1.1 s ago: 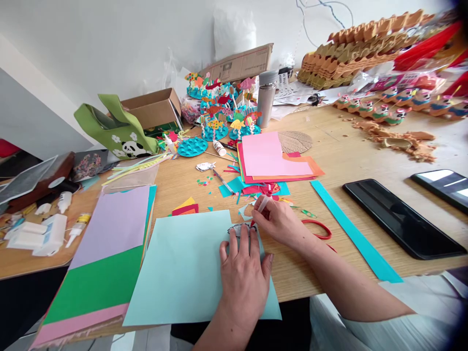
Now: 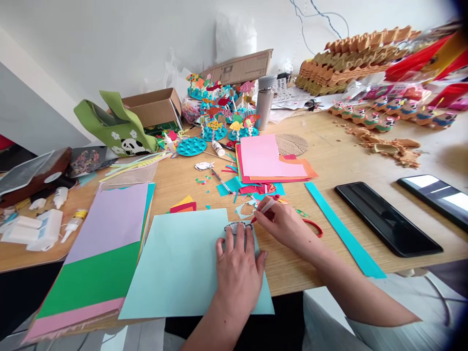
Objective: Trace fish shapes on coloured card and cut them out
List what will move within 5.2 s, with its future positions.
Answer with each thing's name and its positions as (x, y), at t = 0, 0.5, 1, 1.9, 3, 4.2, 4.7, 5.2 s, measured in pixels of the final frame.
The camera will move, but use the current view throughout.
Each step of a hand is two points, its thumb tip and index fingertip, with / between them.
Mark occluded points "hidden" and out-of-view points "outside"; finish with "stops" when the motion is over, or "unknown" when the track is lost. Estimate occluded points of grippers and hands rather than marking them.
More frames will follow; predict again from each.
red pen with translucent barrel: (265, 209) (270, 212) (269, 212) (270, 214) (271, 217) (275, 222) (278, 230) (278, 235)
left hand: (261, 248)/(250, 228) (260, 250)/(250, 228) (253, 247)/(251, 233) (238, 241)/(248, 237) (233, 240)/(250, 233) stops
right hand: (257, 212)/(260, 219) (258, 212)/(263, 223) (259, 213)/(262, 223) (259, 214)/(264, 225) (260, 215)/(263, 226) (261, 219)/(268, 229) (263, 226)/(270, 236) (263, 231)/(270, 240)

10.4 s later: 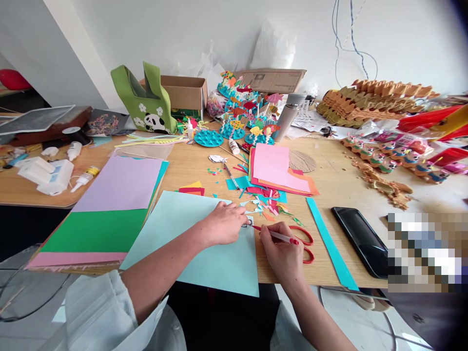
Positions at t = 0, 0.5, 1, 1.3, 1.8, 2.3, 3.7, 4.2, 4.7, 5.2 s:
red pen with translucent barrel: (276, 235) (281, 233) (269, 226) (267, 223) (267, 225) (267, 228) (268, 227) (291, 245) (247, 234) (243, 233)
left hand: (234, 226)/(248, 226) (234, 225)/(248, 227) (235, 226)/(246, 227) (233, 227)/(246, 227) (230, 215)/(250, 218) (230, 216)/(254, 217) (237, 218)/(252, 220) (236, 218)/(251, 219) stops
right hand: (263, 227)/(267, 237) (268, 225)/(269, 223) (260, 224)/(254, 216) (260, 222)/(253, 218) (259, 224)/(252, 222) (260, 225)/(253, 222) (260, 224)/(254, 223) (280, 238)/(271, 220) (238, 228)/(238, 230) (237, 228)/(235, 229)

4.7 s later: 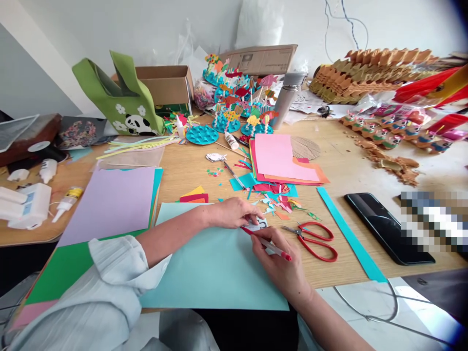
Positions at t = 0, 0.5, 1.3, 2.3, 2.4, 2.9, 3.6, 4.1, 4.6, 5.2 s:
red pen with translucent barrel: (266, 244) (262, 243) (261, 242) (267, 245) (268, 245) (269, 248) (270, 254) (273, 256) stops
left hand: (245, 222)/(264, 222) (244, 222)/(263, 223) (243, 220)/(264, 224) (247, 221)/(264, 225) (246, 221)/(264, 225) (248, 221)/(262, 227) (256, 224)/(263, 227) stops
right hand: (255, 238)/(255, 240) (253, 238)/(252, 239) (252, 237)/(250, 239) (258, 238)/(259, 243) (259, 238)/(260, 244) (260, 243)/(260, 246) (261, 246)/(259, 246) (263, 247)/(262, 248) stops

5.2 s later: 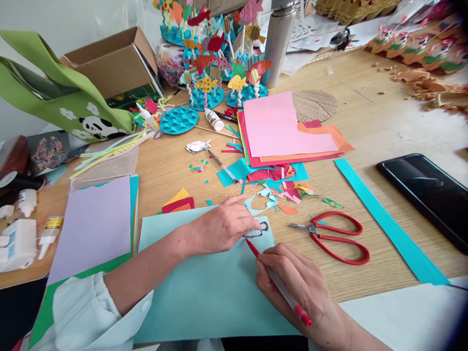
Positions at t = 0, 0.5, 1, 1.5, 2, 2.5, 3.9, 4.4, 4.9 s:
red pen with translucent barrel: (276, 280) (279, 280) (281, 279) (284, 278) (287, 275) (291, 270) (303, 266) (304, 266) (319, 274)
right hand: (266, 263)/(258, 269) (267, 263)/(261, 268) (267, 262)/(263, 269) (268, 259)/(267, 268) (270, 258)/(272, 265) (273, 255)/(279, 265) (283, 248)/(290, 263) (282, 247)/(290, 262) (289, 250)/(296, 254)

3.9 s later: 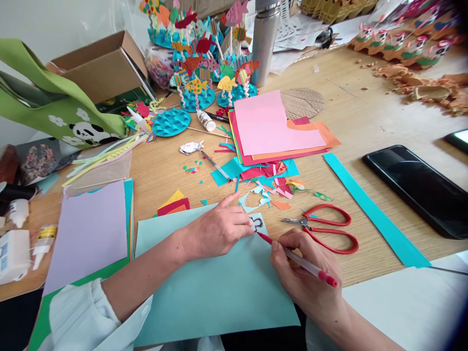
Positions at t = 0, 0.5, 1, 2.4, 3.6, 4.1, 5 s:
red pen with translucent barrel: (295, 258) (296, 258) (310, 265) (279, 232) (234, 208) (234, 205) (232, 211)
left hand: (247, 230)/(255, 236) (246, 232)/(254, 236) (247, 230)/(255, 236) (275, 254)/(260, 231) (283, 259)/(259, 227) (284, 260)/(260, 229) (284, 259)/(263, 233)
right hand: (276, 243)/(283, 256) (276, 242)/(282, 255) (282, 244)/(288, 247) (283, 235)/(263, 229) (218, 218)/(223, 220) (223, 212)/(232, 219) (222, 218)/(230, 226)

